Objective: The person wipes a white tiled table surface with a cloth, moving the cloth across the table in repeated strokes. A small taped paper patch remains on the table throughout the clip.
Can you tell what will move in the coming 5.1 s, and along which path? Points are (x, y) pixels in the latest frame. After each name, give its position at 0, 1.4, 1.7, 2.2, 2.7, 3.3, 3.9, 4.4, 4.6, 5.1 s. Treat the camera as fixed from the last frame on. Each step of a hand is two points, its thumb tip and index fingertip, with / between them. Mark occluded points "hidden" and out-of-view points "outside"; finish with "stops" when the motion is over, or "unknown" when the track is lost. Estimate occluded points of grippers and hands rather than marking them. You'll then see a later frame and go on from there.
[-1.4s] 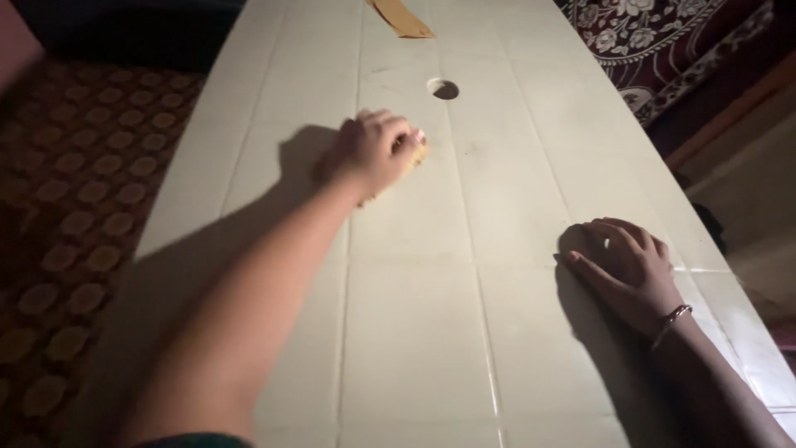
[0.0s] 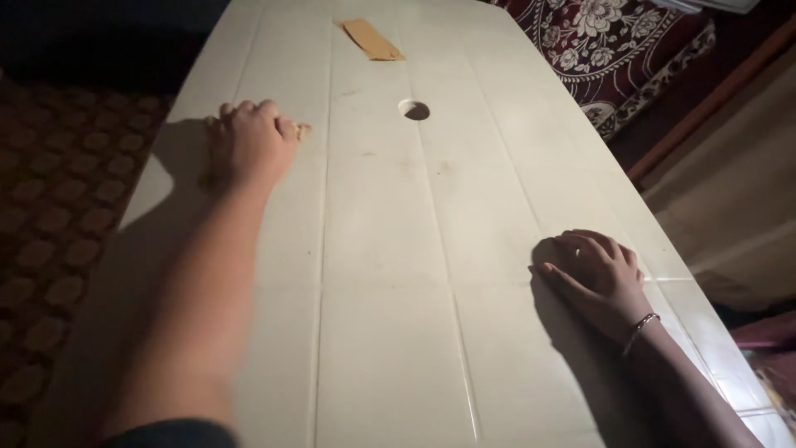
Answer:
crumpled yellow cloth: (264, 143) (367, 129) (447, 173) (530, 327) (455, 118) (525, 256) (475, 202) (463, 203) (479, 292) (556, 353)
left hand: (281, 119)/(273, 120) (402, 115)/(393, 108) (480, 169)/(474, 158) (570, 365)/(558, 336) (482, 99)/(473, 83) (556, 283)/(552, 249) (465, 219)/(488, 208) (479, 218)/(475, 208) (513, 332)/(492, 276) (541, 365)/(573, 362)
right hand: (545, 275)/(561, 240) (541, 265)/(562, 238) (548, 261)/(568, 238) (589, 257)/(590, 243) (575, 240)/(578, 227) (586, 260)/(591, 231) (566, 259)/(576, 236) (575, 250)/(581, 238) (577, 257)/(583, 243) (587, 242)/(586, 234)

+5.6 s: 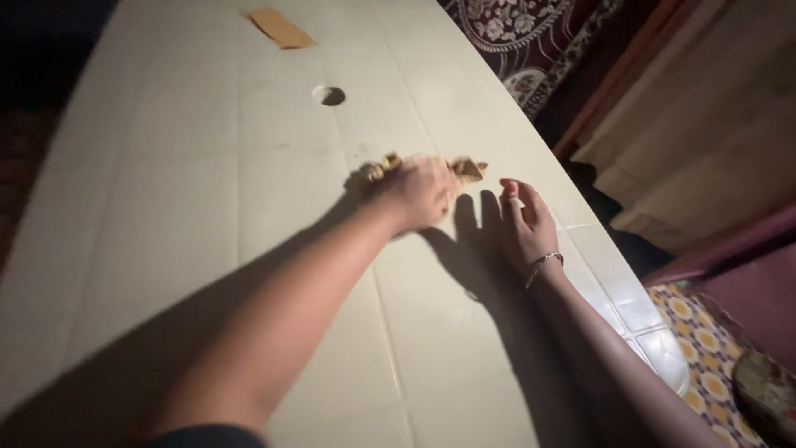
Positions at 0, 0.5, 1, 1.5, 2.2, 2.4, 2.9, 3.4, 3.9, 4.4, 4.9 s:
crumpled yellow cloth: (427, 177) (382, 381) (331, 169) (310, 213) (313, 232) (287, 141) (293, 267) (126, 238) (107, 179) (332, 259) (359, 232)
left hand: (444, 189)/(457, 189) outside/(455, 433) (328, 194)/(344, 173) (347, 245)/(339, 206) (322, 258)/(328, 193) (309, 153)/(281, 110) (311, 302)/(304, 253) (155, 255)/(127, 213) (150, 198)/(108, 173) (377, 274)/(352, 234) (293, 178)/(280, 162)
right hand: (508, 188)/(501, 184) (433, 244)/(480, 242) (511, 187)/(496, 188) (500, 187)/(491, 191) (508, 191)/(482, 200) (504, 197)/(490, 199) (498, 202)/(487, 205) (488, 206)/(483, 205) (498, 207)/(500, 198) (442, 262)/(449, 220) (322, 317)/(318, 256)

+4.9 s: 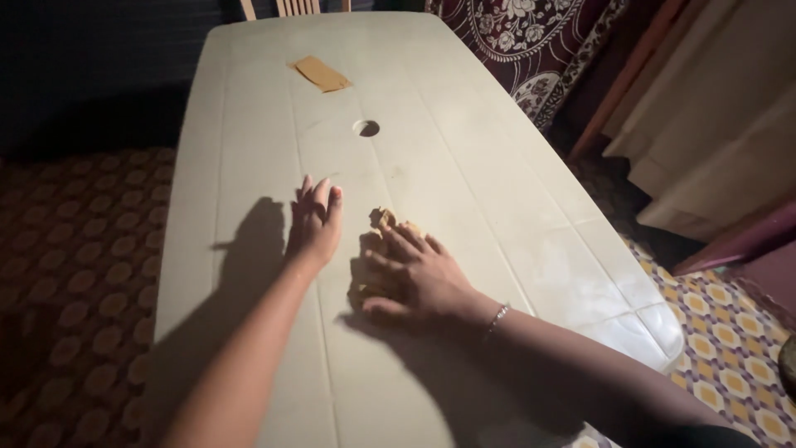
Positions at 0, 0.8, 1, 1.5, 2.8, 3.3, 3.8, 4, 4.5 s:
crumpled yellow cloth: (396, 234) (522, 126) (560, 169) (624, 279) (548, 206) (566, 206) (585, 195) (590, 186) (595, 192)
left hand: (338, 193)/(326, 179) (365, 180)/(340, 155) (364, 179)/(340, 153) (362, 178)/(337, 152) (364, 192)/(339, 162) (363, 189)/(338, 161) (356, 190)/(335, 161) (361, 181)/(340, 157) (366, 177)/(345, 154)
right hand: (370, 302)/(363, 254) (512, 134)/(519, 127) (548, 172)/(559, 166) (612, 309)/(620, 276) (545, 238)/(540, 221) (569, 243)/(578, 200) (584, 228)/(596, 189) (591, 223)/(601, 185) (594, 228)/(602, 187)

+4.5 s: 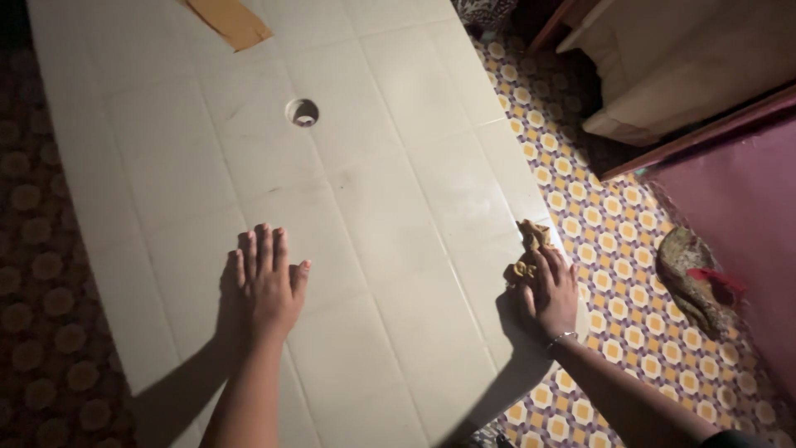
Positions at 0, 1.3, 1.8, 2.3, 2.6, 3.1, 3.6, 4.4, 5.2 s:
crumpled yellow cloth: (531, 251) (500, 398) (421, 408) (415, 417) (415, 415) (410, 409) (384, 398) (331, 309) (393, 136)
left hand: (307, 262)/(279, 230) (229, 357)/(236, 300) (224, 356)/(231, 302) (228, 356)/(236, 301) (225, 360)/(236, 303) (185, 369)/(219, 311) (234, 210)/(246, 168) (317, 144)/(355, 120) (324, 90)/(339, 62)
right hand: (525, 286)/(538, 250) (469, 405)/(507, 395) (384, 410)/(425, 408) (379, 416)/(422, 413) (379, 416)/(421, 413) (372, 406)/(415, 404) (354, 380)/(390, 397) (307, 297)/(354, 298) (359, 148)/(398, 129)

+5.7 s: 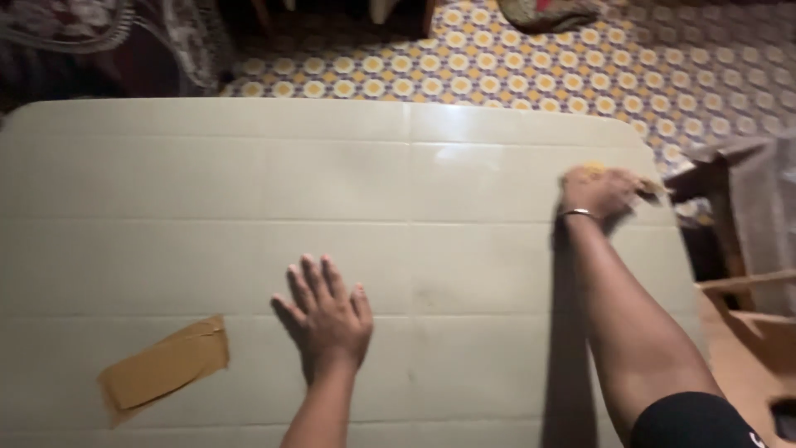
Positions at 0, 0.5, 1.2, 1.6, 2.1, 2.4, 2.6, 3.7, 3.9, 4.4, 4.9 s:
crumpled yellow cloth: (612, 184) (337, 175) (505, 114) (306, 177) (490, 251) (447, 258) (448, 256) (79, 276) (323, 223) (216, 213) (310, 217)
left hand: (355, 290)/(321, 259) (352, 292)/(317, 262) (349, 282)/(310, 254) (346, 290)/(323, 263) (359, 297)/(332, 267) (287, 309)/(257, 290) (119, 342)/(65, 333) outside (2, 352)/outside outside outside
right hand: (580, 168)/(622, 169) (341, 205)/(340, 165) (489, 111)/(508, 103) (306, 218)/(304, 173) (453, 271)/(483, 238) (414, 277)/(444, 241) (419, 274)/(449, 239) (110, 320)/(79, 287) (325, 258)/(316, 228) (195, 243)/(199, 223) (310, 245)/(308, 212)

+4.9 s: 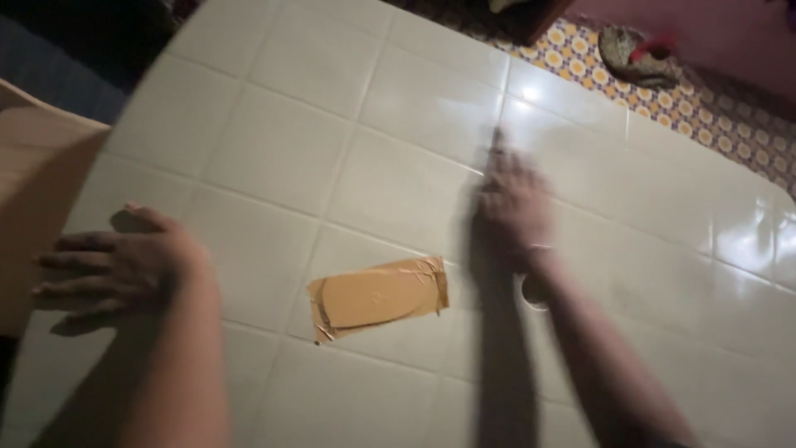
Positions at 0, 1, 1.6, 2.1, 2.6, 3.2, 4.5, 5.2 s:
crumpled yellow cloth: (498, 168) (481, 76) (479, 57) (336, 24) (670, 174) (320, 42) (191, 97) (459, 55)
left hand: (135, 202)/(60, 243) (147, 197)/(63, 234) (253, 211)/(178, 171) (255, 216)/(209, 175) (247, 216)/(196, 175) (254, 216)/(208, 174) (213, 237)/(203, 206) (258, 198)/(213, 157)
right hand: (486, 196)/(495, 163) (470, 95)/(469, 92) (467, 50)/(470, 65) (350, 56)/(333, 35) (635, 159)/(652, 159) (323, 79)/(317, 49) (200, 130)/(181, 104) (434, 68)/(453, 51)

